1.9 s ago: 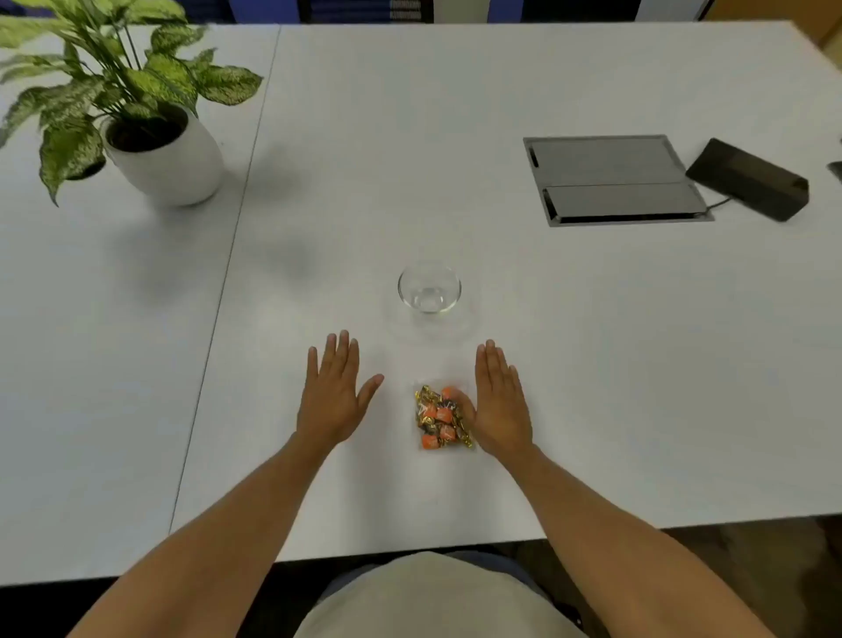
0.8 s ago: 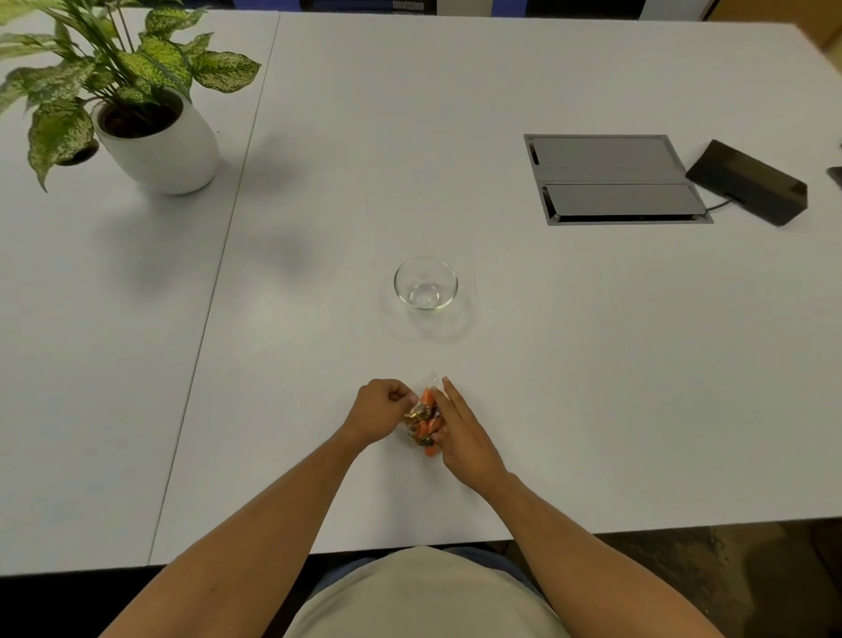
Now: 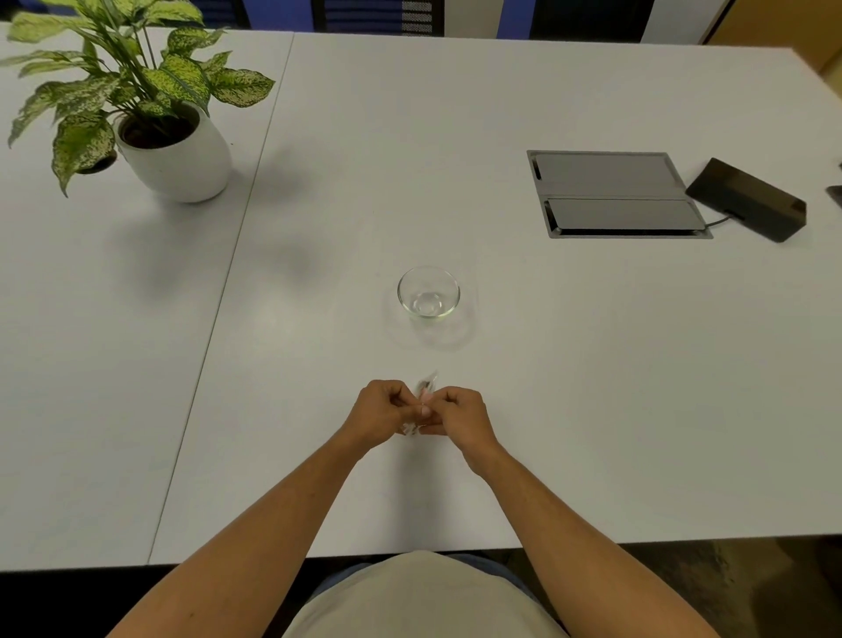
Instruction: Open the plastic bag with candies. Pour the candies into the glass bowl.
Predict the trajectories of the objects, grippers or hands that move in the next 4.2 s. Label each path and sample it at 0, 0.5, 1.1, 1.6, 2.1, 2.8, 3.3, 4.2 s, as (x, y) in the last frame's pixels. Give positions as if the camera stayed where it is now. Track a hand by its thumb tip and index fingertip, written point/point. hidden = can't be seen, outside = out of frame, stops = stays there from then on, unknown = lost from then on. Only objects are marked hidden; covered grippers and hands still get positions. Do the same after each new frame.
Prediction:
clear plastic bag: (421, 403) (428, 391) (420, 384) (444, 361) (461, 332) (465, 281) (449, 268) (449, 269)
orange and gold wrapped candies: (420, 406) (420, 396) (421, 385) (445, 365) (464, 342) (463, 289) (429, 295) (429, 295)
left hand: (428, 412)/(414, 416) (418, 402)/(412, 410) (408, 369)/(402, 376) (432, 342)/(428, 349) (433, 303)/(428, 311) (411, 301)/(399, 283) stops
right hand: (428, 405)/(425, 416) (435, 401)/(437, 414) (438, 398)/(441, 412) (481, 357)/(454, 373) (476, 327)/(462, 328) (465, 274)/(478, 270) (459, 264)/(455, 253) (450, 280)/(460, 255)

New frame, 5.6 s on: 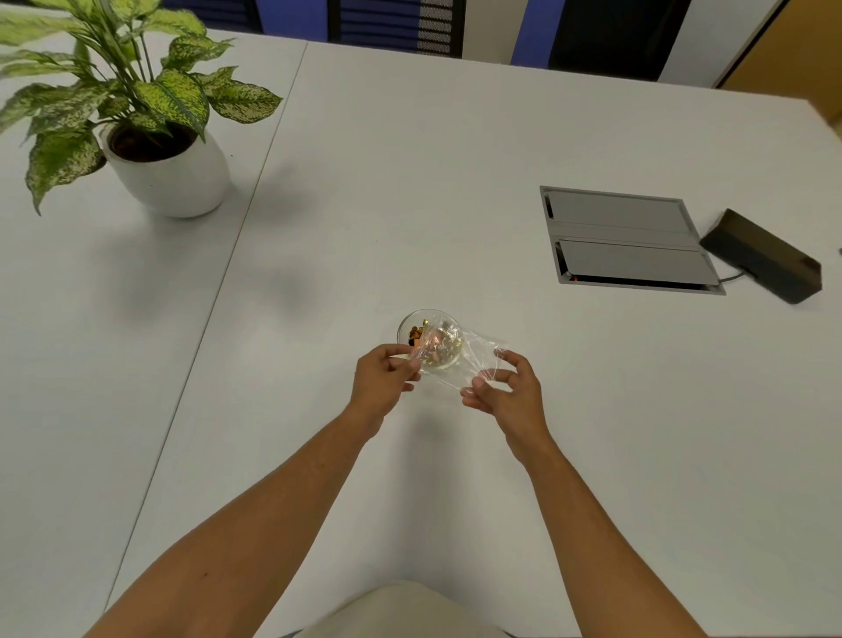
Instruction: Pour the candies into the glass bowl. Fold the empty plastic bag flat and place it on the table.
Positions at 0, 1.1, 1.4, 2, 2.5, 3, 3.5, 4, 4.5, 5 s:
clear plastic bag: (459, 357) (428, 435) (429, 433) (426, 445) (419, 452) (420, 453) (419, 450) (427, 450) (415, 454) (417, 461)
left hand: (417, 363)/(411, 353) (390, 389)/(408, 373) (396, 393)/(394, 374) (423, 403)/(411, 379) (425, 411)/(413, 383) (423, 407)/(418, 373) (401, 398)/(398, 356) (401, 407)/(391, 374) (394, 422)/(376, 415) (378, 428)/(380, 414)
right hand: (472, 381)/(492, 353) (457, 387)/(453, 393) (459, 389)/(455, 393) (451, 395)/(446, 402) (435, 407)/(432, 411) (437, 408)/(432, 410) (454, 402)/(432, 407) (458, 404)/(441, 405) (442, 424)/(441, 428) (452, 428)/(448, 433)

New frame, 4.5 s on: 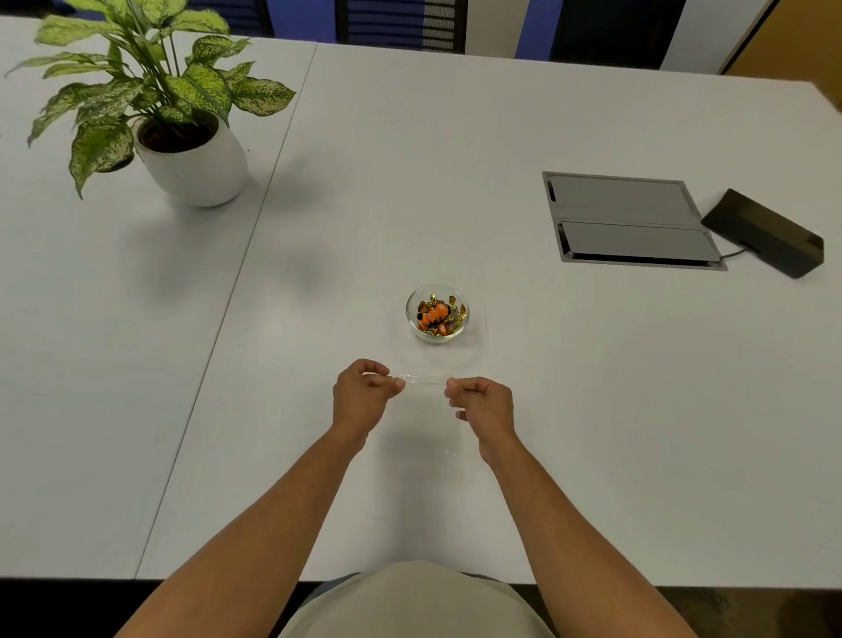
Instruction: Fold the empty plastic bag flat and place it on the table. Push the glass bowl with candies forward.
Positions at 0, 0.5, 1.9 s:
orange and gold wrapped candies: (439, 316) (439, 316) (437, 202)
small glass bowl: (437, 313) (437, 313) (436, 199)
left hand: (405, 381)/(388, 375) (390, 392)/(391, 380) (411, 213)/(419, 203)
right hand: (449, 383)/(448, 387) (459, 392)/(455, 398) (460, 212)/(449, 200)

